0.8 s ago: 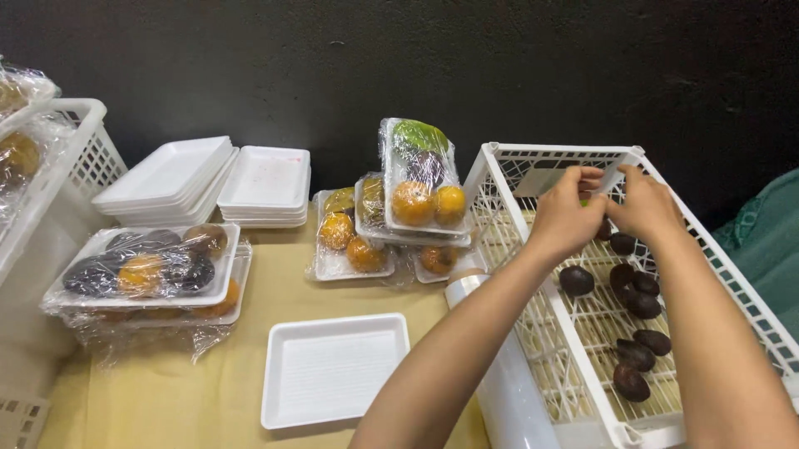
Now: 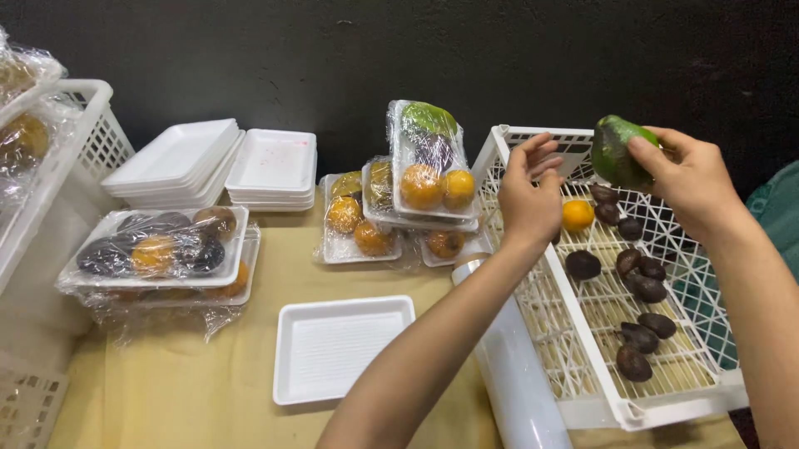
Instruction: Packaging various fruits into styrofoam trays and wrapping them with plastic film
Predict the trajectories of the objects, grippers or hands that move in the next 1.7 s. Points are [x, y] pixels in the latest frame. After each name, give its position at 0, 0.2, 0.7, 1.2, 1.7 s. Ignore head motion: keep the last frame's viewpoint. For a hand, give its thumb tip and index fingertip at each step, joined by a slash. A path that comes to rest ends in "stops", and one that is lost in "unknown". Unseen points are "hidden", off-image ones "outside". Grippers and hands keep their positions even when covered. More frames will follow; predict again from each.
large green avocado: [622, 152] [600, 181] [380, 290] [297, 337] [294, 335]
left hand: [552, 170]/[549, 138] [568, 215]/[546, 146] [377, 327]/[345, 232] [286, 340]/[288, 292] [286, 387]/[297, 303]
right hand: [633, 140]/[629, 134] [633, 170]/[613, 155] [377, 346]/[398, 252] [297, 377]/[316, 301] [294, 371]/[315, 308]

